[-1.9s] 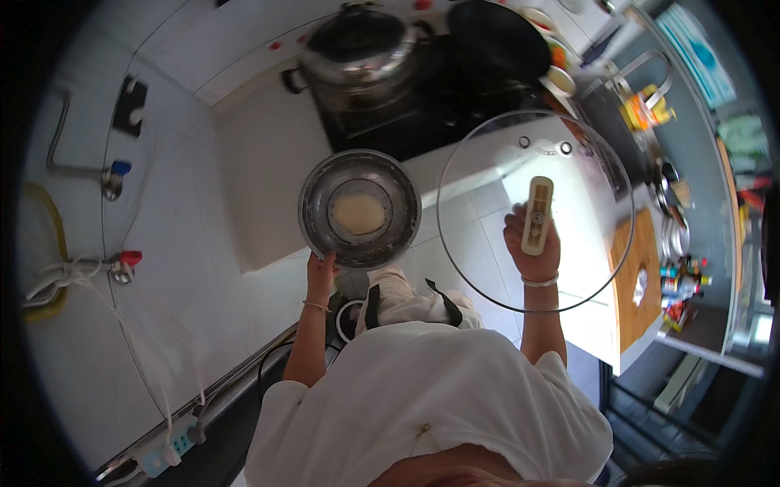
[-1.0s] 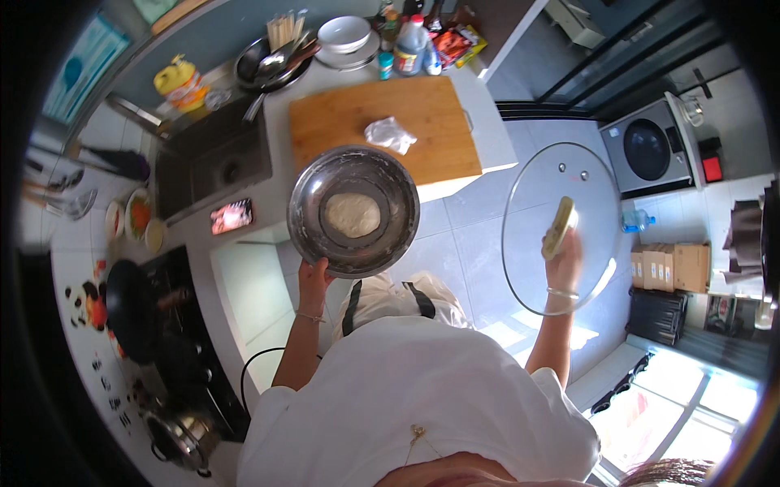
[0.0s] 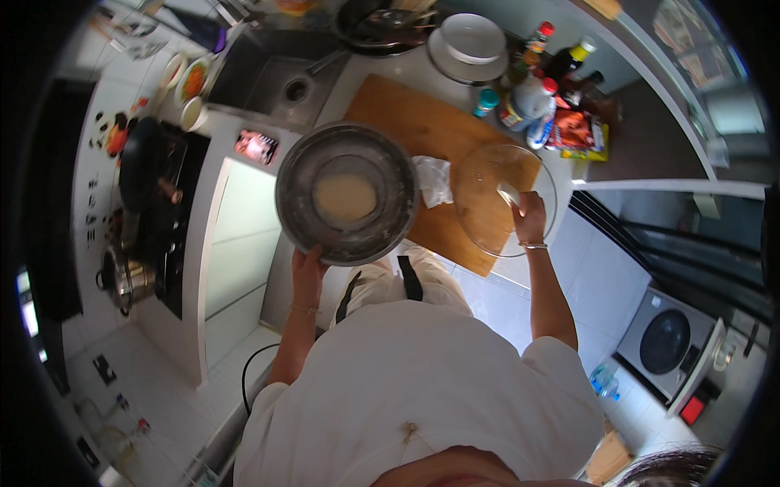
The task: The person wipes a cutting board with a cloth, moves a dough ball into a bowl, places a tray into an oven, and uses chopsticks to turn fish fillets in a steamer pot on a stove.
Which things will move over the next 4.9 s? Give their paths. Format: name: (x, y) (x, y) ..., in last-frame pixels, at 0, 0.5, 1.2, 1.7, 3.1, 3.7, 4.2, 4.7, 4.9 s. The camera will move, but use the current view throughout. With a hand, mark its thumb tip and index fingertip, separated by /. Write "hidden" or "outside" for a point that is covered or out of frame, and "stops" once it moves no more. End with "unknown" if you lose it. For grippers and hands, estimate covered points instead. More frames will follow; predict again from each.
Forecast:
steel mixing bowl: (347, 194) (346, 198) (315, 218) (312, 230) (270, 212) (282, 209) (303, 196) (287, 150) (296, 122)
dough ball: (345, 197) (357, 198) (324, 218) (331, 223) (380, 146) stops
left hand: (317, 246)/(315, 230) (327, 244)/(324, 229) (312, 252)/(311, 242) (304, 257)/(307, 245) (274, 248)/(279, 240) (272, 244)/(280, 239) (293, 257)/(278, 237) (292, 250)/(287, 238) (285, 254)/(281, 242)
right hand: (513, 204)/(519, 197) (485, 198)/(501, 174) (337, 235)/(303, 204) (332, 237)/(316, 206) (354, 184)/(348, 189) (372, 199)/(370, 203) (386, 200)/(386, 202) (347, 169)/(343, 162) (341, 149)/(339, 146)

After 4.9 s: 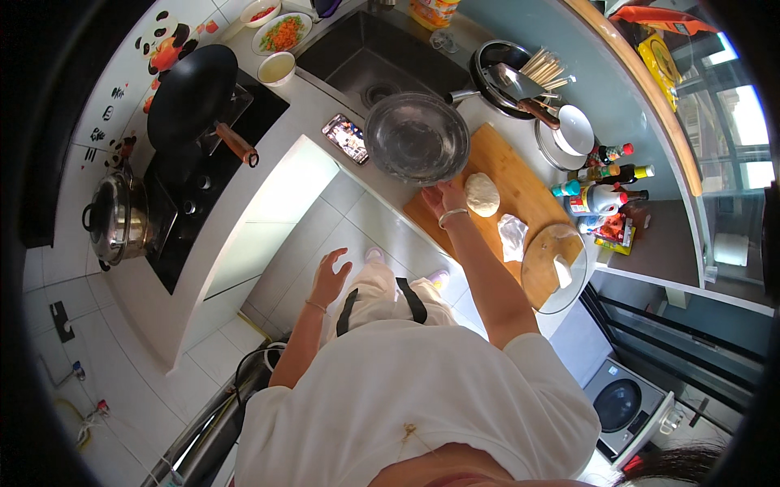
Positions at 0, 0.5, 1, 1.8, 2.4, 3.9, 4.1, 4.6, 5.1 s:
glass lid with cream handle: (555, 268) (555, 268) (555, 268) (559, 268) (592, 298) (357, 262) (325, 278) (250, 314) (180, 354)
left hand: (350, 265)/(346, 250) (335, 255)/(332, 242) (363, 166)/(355, 138) (364, 205)/(357, 174) (421, 255)/(415, 230) (303, 342)/(287, 338) (307, 358)/(293, 356) (263, 359)/(258, 355) (247, 380)/(245, 377)
right hand: (438, 180)/(436, 176) (433, 174)/(430, 173) (437, 267)/(439, 254) (553, 281)/(569, 273) (594, 303)/(593, 299) (371, 242)/(360, 255) (337, 279)/(338, 276) (253, 301)/(257, 306) (177, 346)/(174, 338)

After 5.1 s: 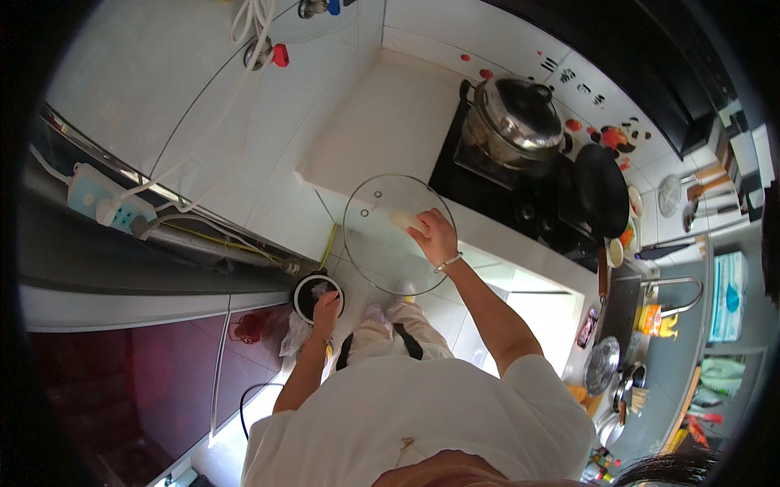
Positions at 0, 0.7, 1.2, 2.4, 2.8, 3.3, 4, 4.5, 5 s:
glass lid with cream handle: (400, 234) (373, 189) (427, 275) (376, 280) (370, 256) (372, 232) hidden hidden hidden
black-edged cabinet door: (353, 225) (356, 225) (358, 224) (316, 221) (316, 231) (323, 248) (303, 257) (295, 260) (291, 262)
left hand: (339, 299)/(337, 291) (338, 310)/(334, 304) (370, 221)/(367, 213) (318, 250)/(311, 236) (328, 269)/(325, 255) (333, 284)/(328, 273) (345, 266)/(338, 261) (350, 272)/(343, 267) (347, 283)/(344, 279)
right hand: (411, 230)/(419, 222) (382, 184)/(385, 176) (445, 282)/(448, 271) (391, 278)/(394, 271) (378, 251)/(382, 245) (376, 226)/(382, 226) (376, 182)/(384, 177) (380, 175)/(387, 170) (381, 174)/(387, 169)

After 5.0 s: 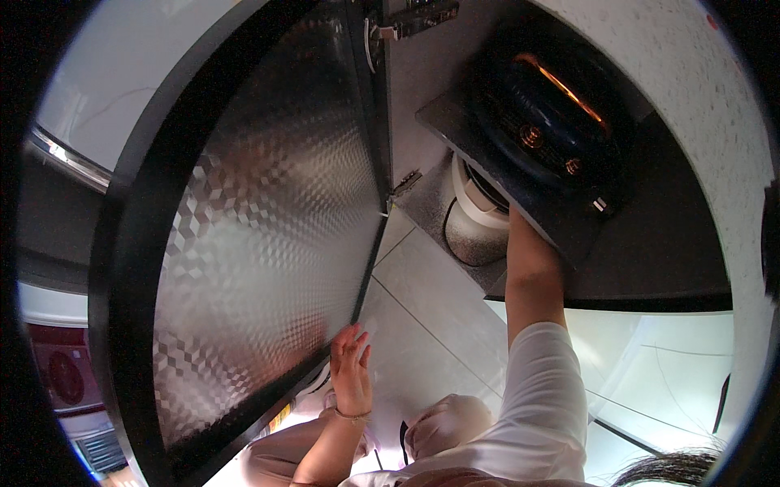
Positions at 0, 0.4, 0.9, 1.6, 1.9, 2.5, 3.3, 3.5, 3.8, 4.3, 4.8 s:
black-edged cabinet door: (250, 243) (263, 251) (330, 236) (454, 219) stops
left hand: (353, 347)/(351, 331) (349, 362)/(350, 352) (320, 399)/(288, 382) outside/(614, 462) unknown
right hand: (508, 150)/(520, 147) (511, 150)/(522, 147) (454, 228)/(464, 216) unknown

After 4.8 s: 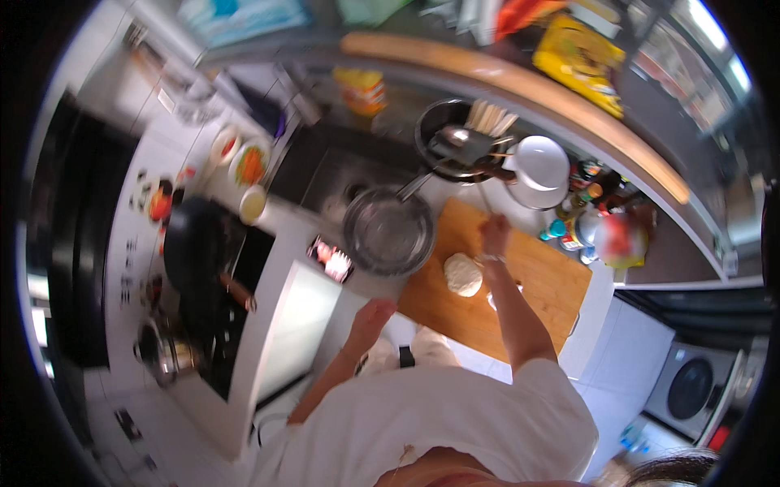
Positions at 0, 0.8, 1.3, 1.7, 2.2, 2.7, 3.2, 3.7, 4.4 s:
domed steel pot lid: (151, 349) (151, 349) (152, 354) (152, 351) (155, 418) (184, 426) (209, 422) (215, 418) (196, 425)
wooden chopstick: (484, 201) (243, 389) (181, 368) (178, 360) (149, 350) (149, 354) (151, 347) (146, 348) (158, 353)
left hand: (391, 312)/(394, 303) (253, 381)/(268, 365) (137, 357)/(133, 356) (134, 352)/(129, 347) (135, 421)/(126, 416) (174, 430)/(165, 425) (198, 425)/(192, 425) (205, 424)/(203, 425) (205, 422)/(198, 419)
right hand: (494, 212)/(489, 224) (283, 386)/(276, 382) (206, 383)/(202, 382) (196, 370)/(193, 368) (147, 337)/(151, 340) (142, 342)/(146, 342) (142, 337)/(148, 334) (136, 341)/(140, 335) (146, 342)/(149, 337)

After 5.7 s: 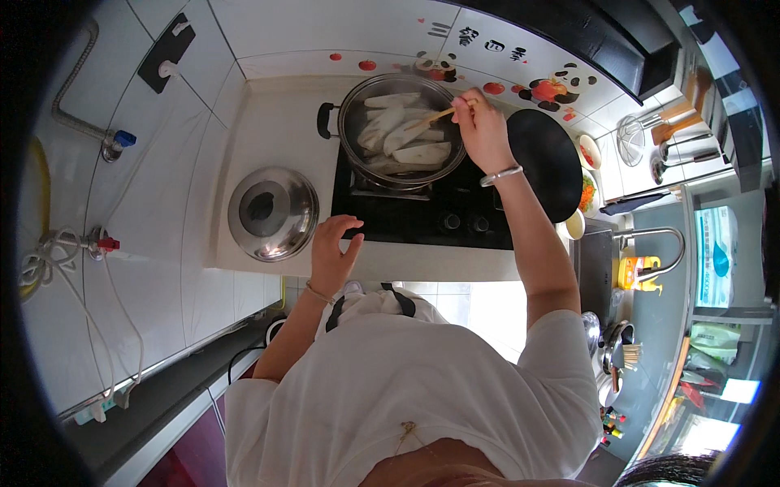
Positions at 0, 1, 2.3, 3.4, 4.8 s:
wooden chopstick: (436, 117) (416, 91) (431, 95) (404, 91) (433, 104)
curved white steamed slice: (403, 135) (404, 134) (404, 134) (404, 134) (407, 109)
left hand: (360, 236)/(359, 226) (352, 243)/(351, 231) (344, 241)/(342, 231) (335, 240)/(331, 229) (344, 244)/(343, 234)
right hand: (456, 104)/(460, 106) (435, 73)/(439, 77) (444, 77)/(448, 78) (418, 74)/(422, 78) (442, 96)/(448, 96)

